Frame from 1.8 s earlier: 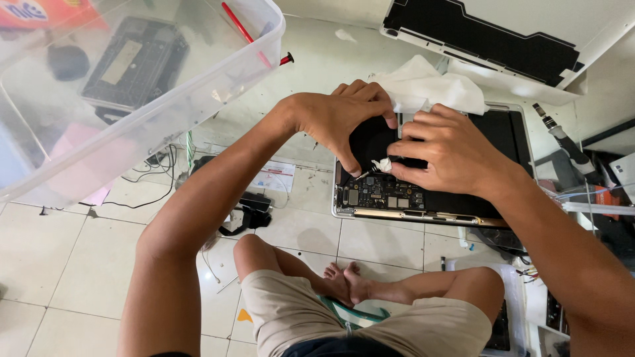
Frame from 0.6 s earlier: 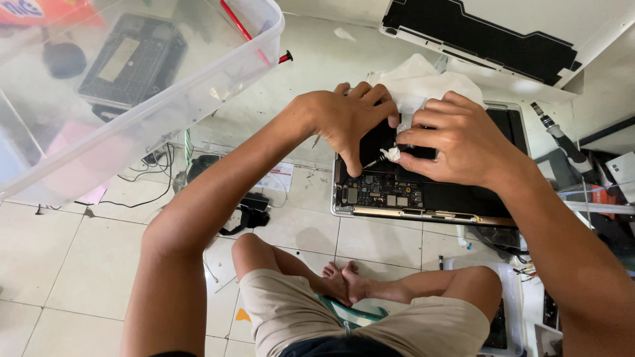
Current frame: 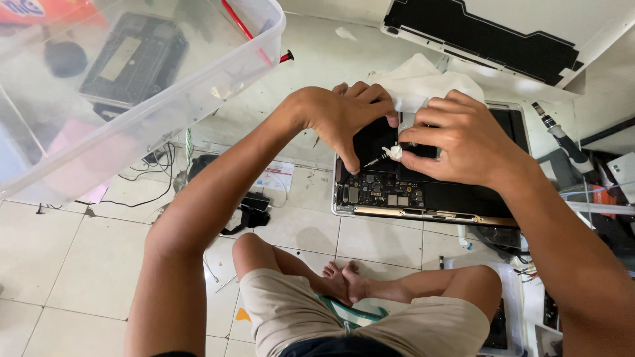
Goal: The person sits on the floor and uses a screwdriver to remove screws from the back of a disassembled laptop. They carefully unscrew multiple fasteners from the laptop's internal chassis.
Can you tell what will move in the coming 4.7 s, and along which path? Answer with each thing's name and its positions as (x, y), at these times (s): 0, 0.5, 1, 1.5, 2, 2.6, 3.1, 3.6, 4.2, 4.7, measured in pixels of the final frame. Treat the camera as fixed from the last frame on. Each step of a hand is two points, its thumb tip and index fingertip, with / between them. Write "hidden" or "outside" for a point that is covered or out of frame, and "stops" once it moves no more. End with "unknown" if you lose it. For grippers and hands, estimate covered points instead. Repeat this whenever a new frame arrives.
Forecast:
black and silver screwdriver with white tape: (399, 152) (400, 152) (395, 161) (391, 143) (411, 129) (393, 175) (384, 172) (390, 161) (376, 171) (373, 173)
left hand: (355, 175)/(389, 123) (355, 176)/(392, 123) (366, 152)/(381, 130) (395, 109)/(369, 113) (289, 295)/(306, 345) (343, 162)/(352, 192) (363, 153)/(363, 157) (365, 183)/(366, 164) (362, 173)/(359, 168) (361, 174)/(358, 168)
right hand: (397, 152)/(404, 143) (399, 153)/(407, 143) (391, 165)/(387, 158) (388, 150)/(392, 142) (392, 140)/(395, 140) (382, 177)/(374, 174) (373, 178)/(370, 174) (384, 178)/(385, 173) (370, 177)/(373, 173) (366, 176)/(372, 172)

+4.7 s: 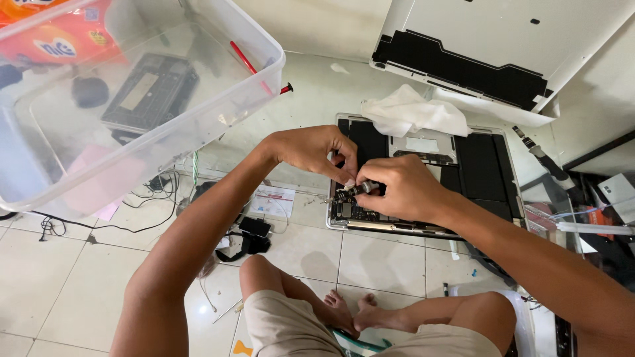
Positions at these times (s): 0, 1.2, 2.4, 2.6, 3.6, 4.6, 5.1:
black and silver screwdriver with white tape: (364, 188) (394, 173) (396, 171) (394, 174) (388, 181) (387, 182) (395, 169)
left hand: (352, 188)/(350, 183) (354, 194)/(358, 190) stops
right hand: (358, 191)/(363, 187) (389, 179)/(387, 180) (388, 177)/(391, 177) (388, 177)/(389, 178) (387, 183)/(390, 175) (387, 183)/(393, 175) (396, 170)/(405, 163)

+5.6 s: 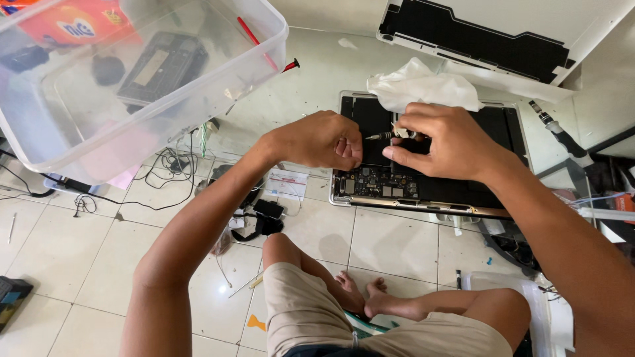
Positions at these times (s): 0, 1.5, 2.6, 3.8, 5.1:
black and silver screwdriver with white tape: (396, 134) (389, 150) (389, 149) (391, 155) (370, 166)
left hand: (356, 166)/(359, 162) (354, 167)/(357, 165) (354, 162)/(357, 168) (345, 150)/(363, 149) (346, 154)/(362, 149)
right hand: (390, 149)/(398, 142) (379, 153)/(397, 148) (378, 153)/(395, 148) (381, 161)/(379, 156) (368, 173)/(364, 165)

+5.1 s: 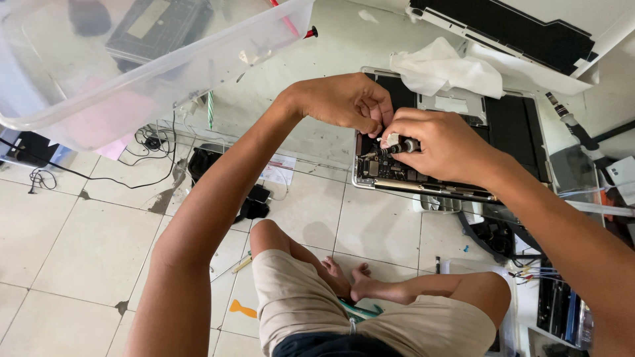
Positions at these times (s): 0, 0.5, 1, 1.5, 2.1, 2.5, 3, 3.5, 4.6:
black and silver screwdriver with white tape: (398, 148) (393, 150) (392, 145) (392, 142) (396, 146) (395, 142) (393, 148) (395, 146) (408, 161)
left hand: (375, 133)/(390, 129) (374, 135)/(389, 129) (376, 133)/(389, 128) (374, 131)/(389, 128) (376, 134)/(390, 129) (376, 134)/(391, 129) (378, 135)/(389, 130) (376, 134)/(389, 130) (381, 148)/(386, 136)

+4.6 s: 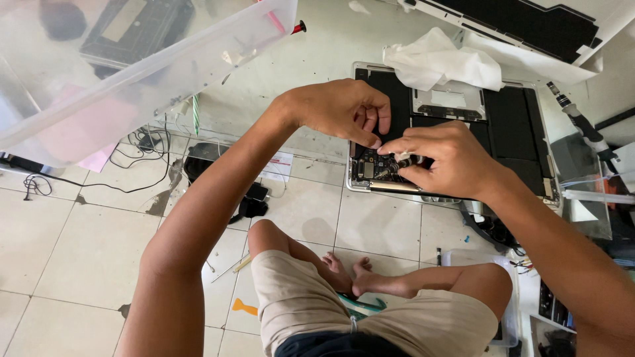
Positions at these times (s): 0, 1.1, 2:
black and silver screwdriver with white tape: (405, 161) (386, 163) (442, 94)
right hand: (400, 162)/(386, 155) (385, 163)/(377, 156) (430, 97)/(426, 93)

